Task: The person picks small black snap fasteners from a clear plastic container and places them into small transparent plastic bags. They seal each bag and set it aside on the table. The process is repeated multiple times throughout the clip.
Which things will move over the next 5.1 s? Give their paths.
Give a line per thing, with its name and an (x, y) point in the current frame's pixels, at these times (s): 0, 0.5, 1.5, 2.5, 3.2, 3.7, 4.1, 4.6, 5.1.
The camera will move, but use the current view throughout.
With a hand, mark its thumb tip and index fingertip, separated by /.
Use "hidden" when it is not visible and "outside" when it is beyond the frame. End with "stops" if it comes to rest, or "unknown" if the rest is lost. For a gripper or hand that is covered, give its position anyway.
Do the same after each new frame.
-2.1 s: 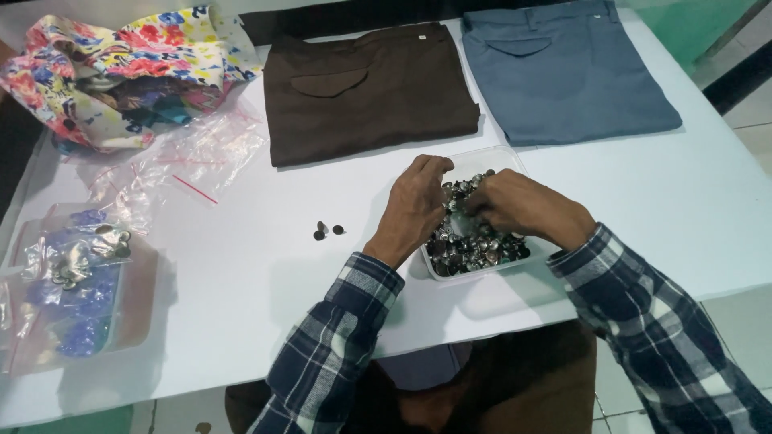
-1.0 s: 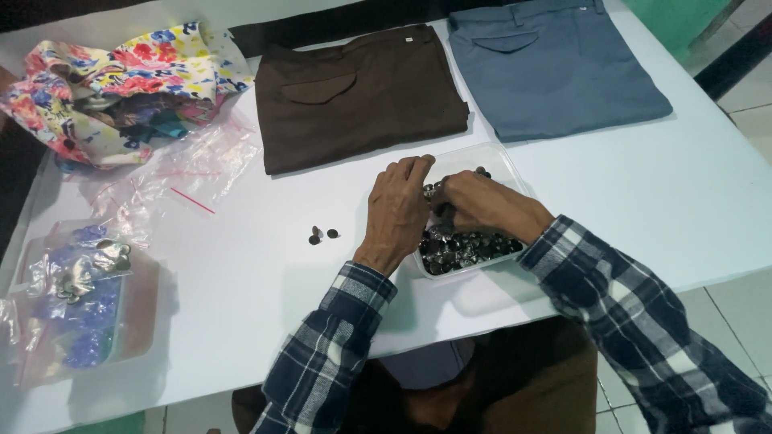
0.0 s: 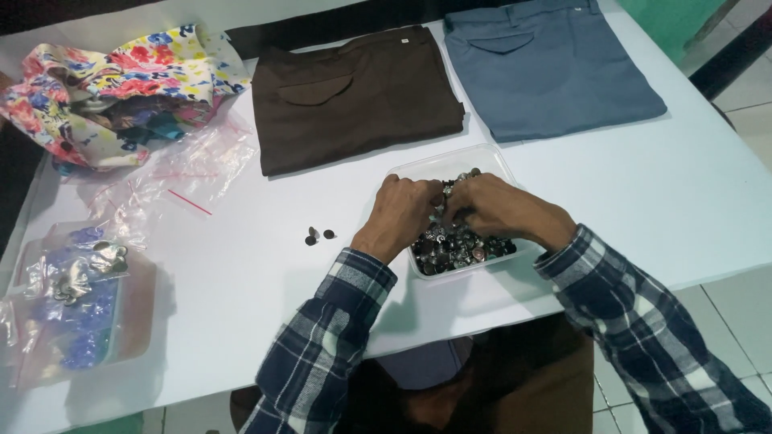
small black snap fastener: hidden hidden hidden hidden hidden (301, 239) (315, 246) (319, 243) (322, 237)
small black snap fastener: hidden hidden hidden hidden hidden (308, 239) (325, 243) stops
left hand: (427, 206)/(434, 205) (416, 200)/(438, 186) (436, 195)/(447, 183) (440, 187)/(451, 181) (419, 188)/(429, 186) (287, 248)/(282, 240) (296, 252)/(299, 247) (308, 248)/(296, 230) (312, 245)/(303, 225)
right hand: (455, 219)/(437, 218) (462, 207)/(448, 202) (457, 195)/(445, 187) (449, 200)/(436, 188) (440, 184)/(421, 167) (313, 245)/(303, 244) (325, 244)/(320, 239) (326, 245)/(331, 223) (324, 239)/(327, 221)

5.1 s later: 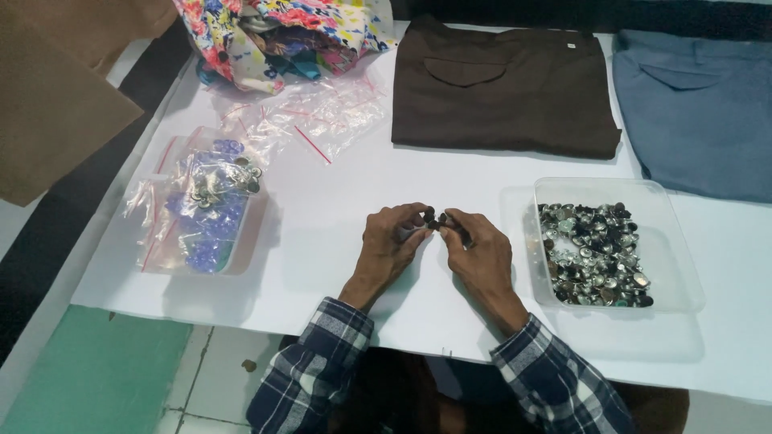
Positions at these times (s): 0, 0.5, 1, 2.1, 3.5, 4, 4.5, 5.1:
left hand: (429, 230)/(428, 208) (429, 236)/(425, 210) (566, 258)/(578, 255) (564, 222)/(585, 220) (563, 230)/(564, 240) (573, 223)/(582, 220) (573, 223)/(588, 217) (583, 221)/(593, 216)
right hand: (444, 228)/(450, 211) (450, 234)/(453, 215) (616, 250)/(606, 238) (641, 239)/(618, 236) (618, 241)/(607, 235) (610, 247)/(599, 239) (627, 239)/(609, 223) (615, 220)/(604, 209)

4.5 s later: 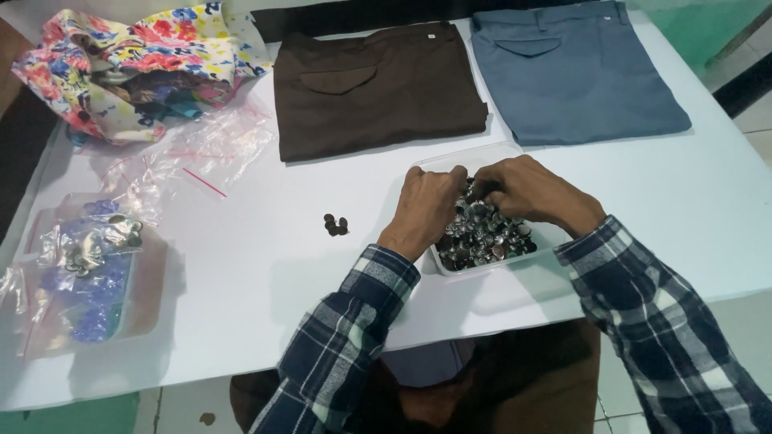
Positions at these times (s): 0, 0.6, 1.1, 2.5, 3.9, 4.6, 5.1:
left hand: (448, 195)/(459, 187) (454, 191)/(461, 185) (424, 184)/(436, 187) (323, 247)/(317, 231) (324, 244)/(321, 229) (394, 226)/(389, 212) (443, 199)/(458, 181)
right hand: (488, 199)/(476, 187) (479, 184)/(471, 176) (454, 177)/(450, 165) (348, 242)/(351, 221) (351, 240)/(353, 231) (402, 274)/(397, 264) (471, 210)/(477, 203)

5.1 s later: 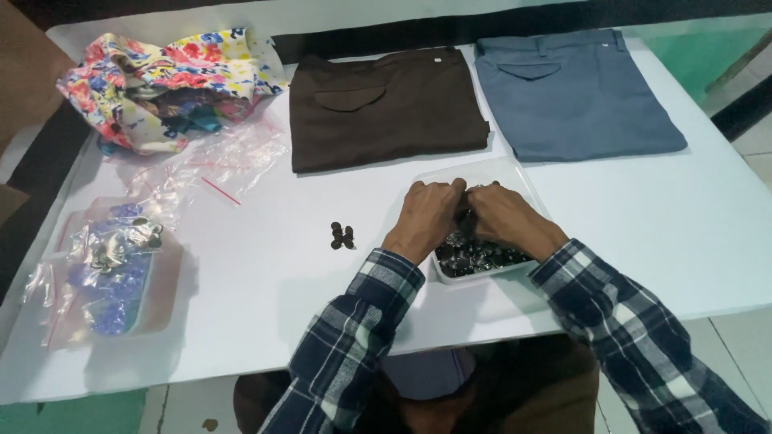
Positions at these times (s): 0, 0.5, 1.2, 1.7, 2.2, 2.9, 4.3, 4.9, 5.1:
left hand: (442, 211)/(457, 195) (440, 210)/(455, 195) (436, 207)/(459, 184) (440, 205)/(459, 186) (432, 209)/(446, 189) (430, 198)/(448, 183) (433, 201)/(448, 185) (429, 206)/(446, 188) (427, 207)/(446, 187)
right hand: (470, 223)/(475, 216) (480, 198)/(467, 196) (483, 202)/(470, 199) (467, 216)/(463, 205) (465, 202)/(460, 203) (470, 200)/(461, 199) (467, 210)/(461, 208) (470, 209)/(460, 206) (473, 196)/(459, 193)

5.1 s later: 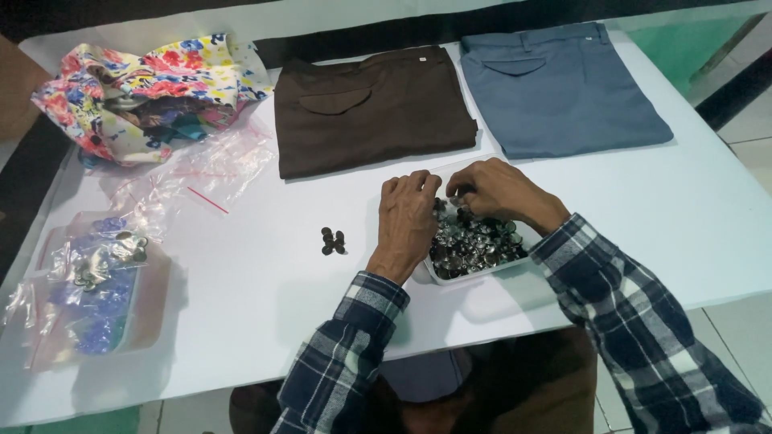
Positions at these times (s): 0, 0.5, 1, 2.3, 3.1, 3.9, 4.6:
left hand: (418, 209)/(437, 188) (433, 206)/(445, 191) (434, 206)/(441, 198) (440, 202)/(444, 194) (437, 204)/(446, 200) (437, 200)/(445, 197) (421, 201)/(427, 194)
right hand: (464, 196)/(450, 193) (458, 193)/(448, 197) (462, 191)/(449, 195) (460, 199)/(446, 201) (462, 202)/(461, 199) (452, 199)/(438, 190) (436, 201)/(426, 181)

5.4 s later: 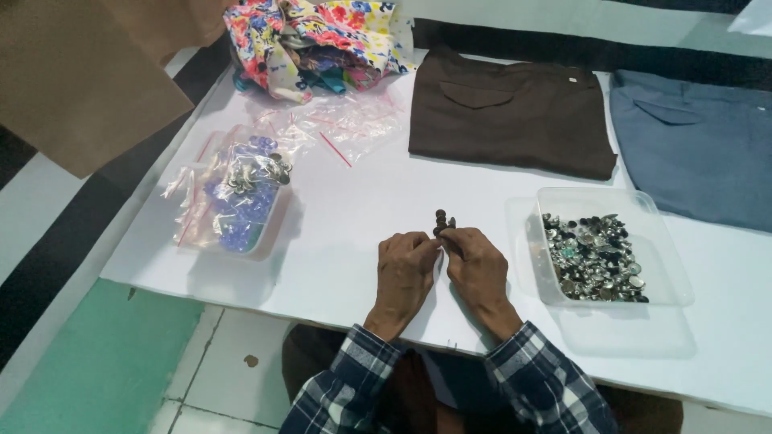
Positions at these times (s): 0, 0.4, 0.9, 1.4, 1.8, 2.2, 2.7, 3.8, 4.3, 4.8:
small transparent zip bag: hidden hidden hidden hidden (344, 142) (346, 149) (347, 140) (402, 162) (449, 187) (465, 199)
left hand: (436, 252)/(442, 247) (433, 256)/(440, 254) (433, 254)/(439, 253) (408, 243)/(412, 236) (336, 182)/(315, 142) (345, 170)/(322, 145) (343, 143)/(336, 115) (384, 163)/(379, 155) (466, 219)/(447, 198) (463, 218)/(459, 201)
right hand: (447, 242)/(443, 234) (453, 247)/(455, 241) (447, 245)/(450, 241) (424, 259)/(422, 241) (349, 185)/(345, 167) (343, 166)/(340, 151) (348, 128)/(356, 137) (413, 180)/(411, 175) (456, 215)/(453, 201) (479, 221)/(488, 204)

